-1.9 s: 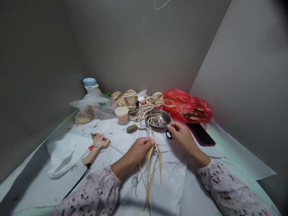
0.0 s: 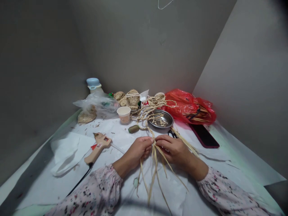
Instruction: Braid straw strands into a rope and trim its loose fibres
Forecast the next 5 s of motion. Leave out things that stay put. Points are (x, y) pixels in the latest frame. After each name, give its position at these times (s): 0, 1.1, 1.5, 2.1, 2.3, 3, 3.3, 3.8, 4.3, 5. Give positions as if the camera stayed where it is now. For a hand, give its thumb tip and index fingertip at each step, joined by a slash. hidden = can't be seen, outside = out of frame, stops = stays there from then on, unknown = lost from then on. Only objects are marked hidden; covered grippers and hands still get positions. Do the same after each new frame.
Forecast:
braided straw rope: (154, 141) (156, 140) (156, 141) (156, 141) (156, 141) (157, 141) (157, 140) (160, 138) (162, 136) (157, 141)
single straw strand: (170, 167) (157, 182) (157, 181) hidden hidden hidden hidden hidden hidden hidden
left hand: (157, 139)/(152, 145) (160, 141)/(158, 148) (160, 143)/(158, 149) (156, 145)/(156, 151) (155, 145)/(155, 152) (154, 143)/(154, 149) (157, 143)/(157, 153) (161, 153)/(161, 155) (153, 138)/(154, 142) (162, 144)/(159, 152)
right hand: (159, 149)/(153, 147) (159, 140)/(156, 144) (158, 142)/(157, 144) (157, 143)/(157, 146) (156, 144)/(156, 146) (158, 141)/(157, 145) (158, 140)/(158, 144) (160, 137)/(159, 141) (162, 134)/(165, 141) (156, 143)/(159, 148)

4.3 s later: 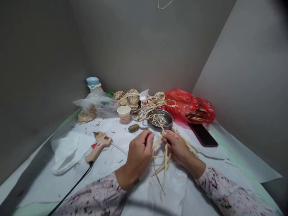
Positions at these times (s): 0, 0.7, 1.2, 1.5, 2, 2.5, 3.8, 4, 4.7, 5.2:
braided straw rope: (162, 135) (157, 140) (156, 139) (154, 141) (152, 139) (153, 139) (159, 137) (160, 137) (160, 136) (157, 140)
left hand: (153, 137)/(154, 141) (162, 142)/(159, 151) (160, 141)/(156, 148) (156, 140)/(154, 149) (155, 137)/(149, 147) (157, 138)/(153, 147) (158, 146)/(158, 153) (160, 149)/(159, 155) (155, 137)/(156, 141) (163, 141)/(159, 152)
right hand: (162, 132)/(165, 139) (156, 141)/(159, 146) (157, 141)/(156, 144) (158, 141)/(159, 146) (155, 149)/(153, 150) (160, 135)/(157, 140) (159, 139)/(159, 142) (159, 138)/(159, 141) (159, 137)/(161, 142) (157, 143)/(159, 146)

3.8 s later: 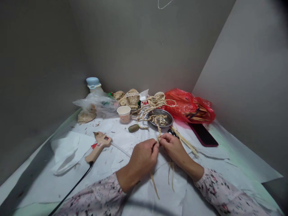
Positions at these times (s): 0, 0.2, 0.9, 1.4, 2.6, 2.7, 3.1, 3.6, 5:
braided straw rope: (159, 137) (160, 137) (160, 137) (157, 140) (151, 139) (150, 139) (154, 139) (155, 139) (152, 138)
left hand: (158, 146)/(158, 153) (160, 149)/(159, 155) (155, 138)/(155, 141) (163, 141)/(159, 152) (155, 136)/(151, 144) (154, 136)/(152, 143) (157, 139)/(155, 147) (160, 139)/(158, 148) (156, 137)/(152, 144)
right hand: (159, 139)/(159, 143) (159, 138)/(159, 141) (159, 137)/(161, 142) (157, 143)/(159, 146) (154, 154)/(150, 154) (156, 151)/(153, 153) (162, 134)/(159, 141) (156, 140)/(155, 142) (162, 146)/(156, 142)

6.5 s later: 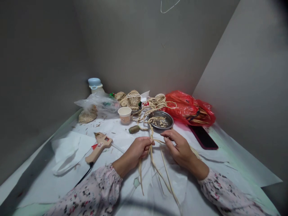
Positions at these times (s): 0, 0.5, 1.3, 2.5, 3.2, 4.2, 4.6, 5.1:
braided straw rope: (152, 140) (158, 142) (159, 141) (163, 138) (158, 141) (152, 140) (157, 140) (159, 141)
left hand: (155, 141)/(153, 146) (162, 146)/(158, 152) (158, 145)/(158, 151) (159, 143)/(158, 147) (161, 144)/(158, 152) (155, 137)/(153, 144) (161, 142)/(159, 150) (157, 144)/(158, 150)
right hand: (167, 141)/(160, 138) (158, 144)/(158, 148) (159, 143)/(160, 147) (163, 136)/(163, 141) (160, 143)/(156, 144) (158, 150)/(155, 153) (157, 143)/(156, 148) (159, 143)/(159, 147)

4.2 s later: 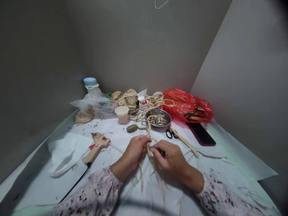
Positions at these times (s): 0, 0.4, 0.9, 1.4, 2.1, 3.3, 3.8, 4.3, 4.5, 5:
braided straw rope: (149, 139) (154, 139) (156, 139) (158, 137) (161, 136) (152, 140) (150, 139) stops
single straw strand: hidden hidden hidden hidden hidden hidden hidden (159, 164) (165, 162) (180, 128)
left hand: (152, 136)/(150, 143) (158, 140)/(157, 149) (154, 142)/(155, 148) (158, 148)/(158, 152) (159, 151)/(159, 156) (154, 141)/(153, 149) (153, 137)/(151, 144) (151, 135)/(150, 141) (152, 135)/(150, 141) (153, 137)/(152, 143)
right hand: (155, 149)/(152, 151) (154, 141)/(153, 147) (157, 141)/(157, 145) (159, 137)/(158, 141) (162, 133)/(162, 139) (157, 140)/(157, 145) (155, 152)/(149, 151) (175, 146)/(172, 147) (178, 154)/(174, 158) (189, 122)/(185, 120)

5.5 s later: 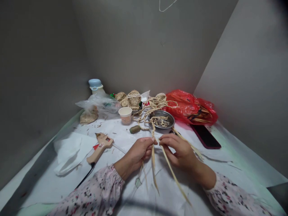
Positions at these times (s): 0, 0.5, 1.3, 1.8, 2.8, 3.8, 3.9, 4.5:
braided straw rope: (153, 140) (154, 141) (153, 140) (157, 142) (159, 142) (163, 138) stops
single straw strand: (174, 174) (165, 176) (149, 173) (149, 176) (152, 178) hidden hidden hidden
left hand: (156, 138)/(155, 145) (158, 138)/(152, 145) (156, 139)/(155, 145) (161, 143)/(157, 151) (158, 146)/(158, 154) (164, 154)/(165, 157) (163, 155)/(165, 158) (158, 138)/(158, 139)
right hand: (166, 146)/(160, 145) (162, 149)/(154, 148) (163, 144)/(158, 140) (160, 146)/(157, 147) (161, 146)/(160, 149) (163, 139)/(163, 143) stops

